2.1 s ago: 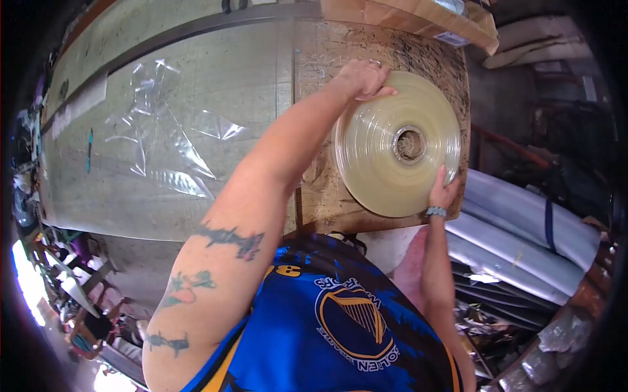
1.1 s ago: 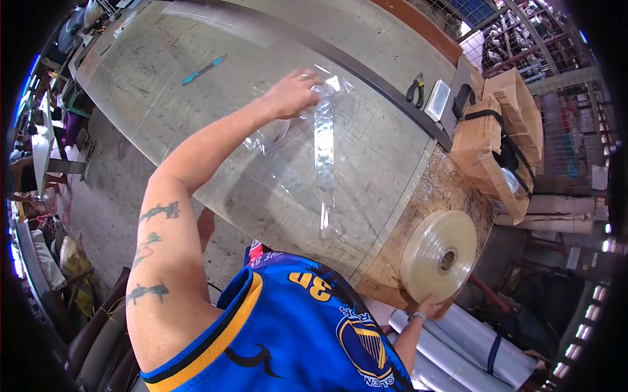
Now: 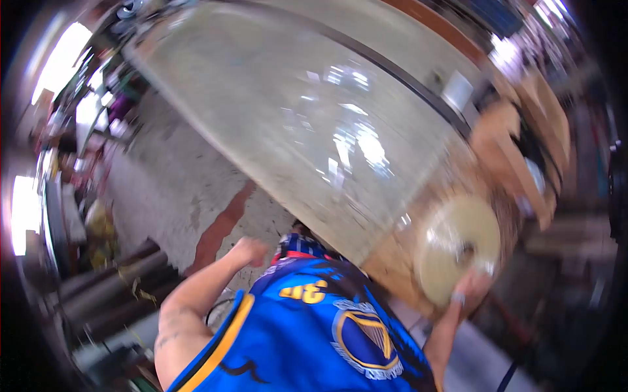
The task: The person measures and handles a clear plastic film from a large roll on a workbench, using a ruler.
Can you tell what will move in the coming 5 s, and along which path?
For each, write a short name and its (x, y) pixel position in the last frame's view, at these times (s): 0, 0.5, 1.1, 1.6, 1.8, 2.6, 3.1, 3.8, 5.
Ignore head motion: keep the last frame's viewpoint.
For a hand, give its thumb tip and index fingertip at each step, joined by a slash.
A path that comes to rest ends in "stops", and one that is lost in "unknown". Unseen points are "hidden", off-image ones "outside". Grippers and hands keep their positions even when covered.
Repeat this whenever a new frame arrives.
left hand: (257, 263)/(257, 259) (374, 255)/(379, 248) (459, 220)/(448, 199) (475, 221)/(474, 197) (486, 223)/(487, 203) (324, 122)/(345, 144) (338, 17)/(348, 10) (387, 148)/(389, 144) (383, 71)/(386, 66)
right hand: (474, 268)/(487, 274) (473, 271)/(485, 273) (484, 278)/(490, 281) (465, 287)/(463, 291) (455, 292)/(454, 297) (444, 165)/(442, 174) outside (486, 301)/(483, 300) (486, 297)/(485, 299)

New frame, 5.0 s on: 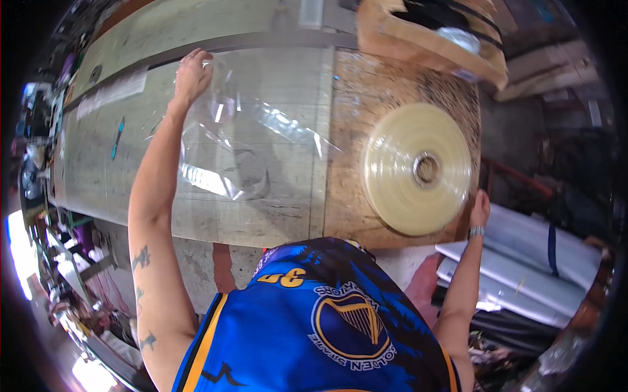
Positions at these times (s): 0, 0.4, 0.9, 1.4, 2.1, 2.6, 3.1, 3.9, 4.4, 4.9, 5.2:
clear plastic film strip: (224, 132) (203, 130) (203, 130) (203, 130) (219, 115) (220, 120) (225, 131) (200, 112) (200, 112) (205, 132) (209, 123)
left hand: (207, 63)/(207, 55) (394, 142)/(371, 130) (407, 119)/(390, 108) (447, 123)/(436, 108) (270, 128)/(275, 125) (192, 86)/(195, 83) (233, 83)/(234, 68) (408, 132)/(388, 114) (427, 120)/(413, 97) (297, 129)/(301, 121) (229, 102)/(232, 99)
right hand: (479, 192)/(481, 191) (467, 161)/(471, 159) (461, 183)/(462, 184) (436, 214)/(439, 214) (426, 221)/(431, 224) (402, 260)/(412, 259) (474, 213)/(478, 212) (457, 180)/(466, 181) (439, 206)/(448, 219) (441, 205)/(449, 216) (429, 225)/(442, 230)

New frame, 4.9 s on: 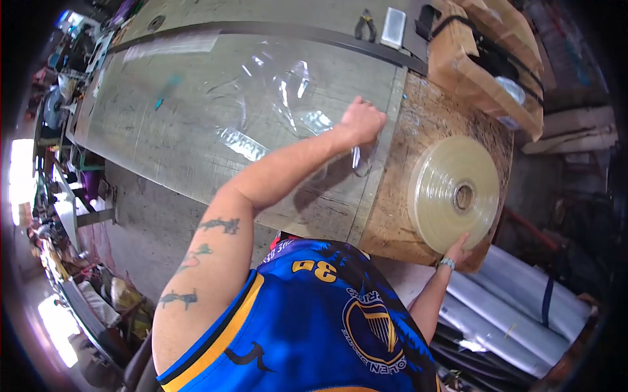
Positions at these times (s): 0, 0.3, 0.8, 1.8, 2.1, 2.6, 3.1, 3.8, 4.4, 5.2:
clear plastic film strip: (275, 108) (277, 101) (279, 111) (299, 89) (299, 89) (292, 110) (280, 101) (272, 109) (289, 96) (289, 96)
left hand: (370, 131)/(374, 125) (309, 87)/(312, 85) (286, 100)/(299, 84) (461, 163)/(450, 137) (479, 161)/(475, 140) (386, 197)/(387, 186) (289, 103)/(292, 104) (251, 95)/(250, 81) (443, 172)/(423, 153) (480, 163)/(474, 142)
right hand: (467, 233)/(470, 245) (453, 249)/(461, 257) (468, 266)/(475, 274) (484, 216)/(491, 217) (463, 234)/(465, 242) (462, 233)/(462, 246) (462, 233)/(465, 248) (470, 247)/(472, 258) (497, 204)/(501, 206) (468, 236)/(469, 244)

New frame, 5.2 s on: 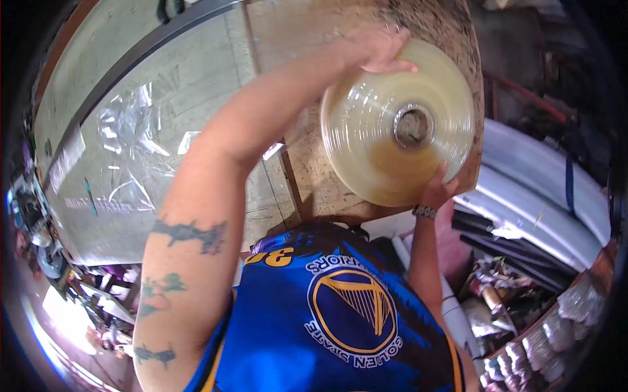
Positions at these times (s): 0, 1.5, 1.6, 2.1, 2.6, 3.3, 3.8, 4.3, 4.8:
clear plastic film strip: (132, 142) (143, 171) (150, 164) (143, 157) (143, 157) (143, 157) (138, 169) (145, 165) (156, 168)
left hand: (418, 69)/(399, 37) (128, 168)/(127, 162) (125, 162)/(125, 155) (332, 119)/(303, 100) (371, 88)/(341, 62) (356, 116)/(335, 71) (209, 185)/(207, 174) (123, 185)/(119, 178) (147, 153)/(130, 137)
right hand: (443, 163)/(450, 169) (444, 151)/(454, 157) (442, 157)/(450, 157) (463, 107)/(478, 99) (456, 122)/(469, 123) (430, 173)/(439, 168) (430, 163)/(443, 174) (413, 205)/(429, 207) (469, 175)/(482, 170)

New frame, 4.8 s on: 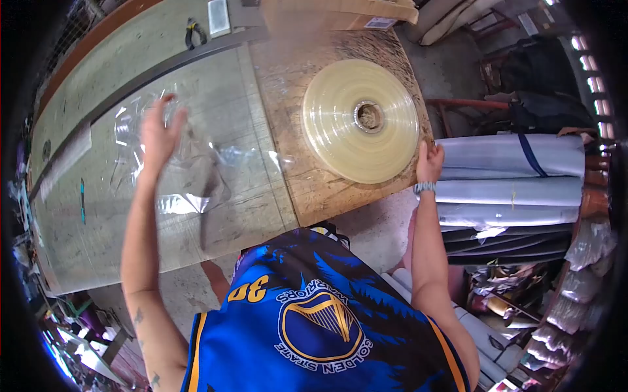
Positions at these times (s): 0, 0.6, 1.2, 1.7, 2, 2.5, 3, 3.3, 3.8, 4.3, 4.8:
clear plastic film strip: (177, 157) (177, 157) (177, 157) (153, 154) (152, 158) (158, 156) (162, 144) (162, 144) (162, 144) (162, 144) (157, 159)
left hand: (182, 111)/(171, 97) (330, 97)/(307, 94) (381, 70)/(372, 59) (288, 162)/(281, 154) (203, 147)/(201, 144) (148, 140)/(148, 133) (192, 88)/(183, 79) (330, 104)/(299, 103) (350, 79)/(331, 64) (336, 80)/(323, 75) (252, 162)/(247, 158)
right hand: (423, 142)/(435, 142) (405, 108)/(414, 104) (374, 173)/(381, 178) (373, 176)/(374, 180) (377, 186)/(377, 188) (375, 210)/(383, 204) (431, 137)/(435, 134) (397, 91)/(402, 85) (406, 123)/(414, 124) (398, 145)/(402, 147) (399, 148)/(408, 161)

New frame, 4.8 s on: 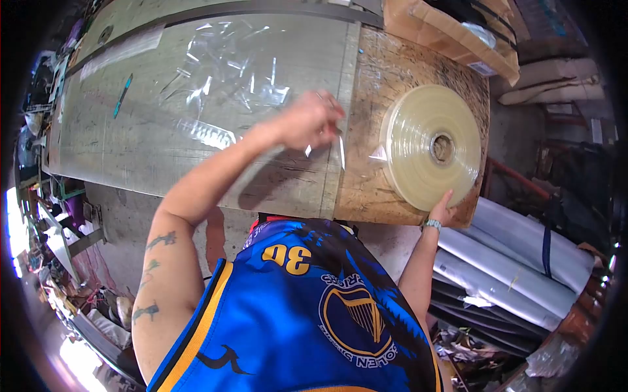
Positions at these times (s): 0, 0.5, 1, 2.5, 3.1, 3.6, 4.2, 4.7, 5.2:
clear plastic film strip: (228, 88) (237, 86) (243, 83) (229, 85) (233, 80) (248, 82) (245, 70) stops
left hand: (330, 139)/(327, 132) (251, 63)/(252, 56) (403, 128)/(384, 110) (350, 154)/(349, 146) (231, 56)/(220, 52) (222, 40)/(222, 24) (418, 122)/(393, 107) (448, 108)/(440, 87) (405, 111)/(406, 83)
right hand: (450, 189)/(450, 203) (434, 226)/(435, 227) (476, 182)/(480, 185) (443, 190)/(445, 192) (429, 218)/(430, 221) (459, 227)/(465, 228) (470, 143)/(483, 141) (455, 184)/(457, 188) (444, 189)/(448, 192)

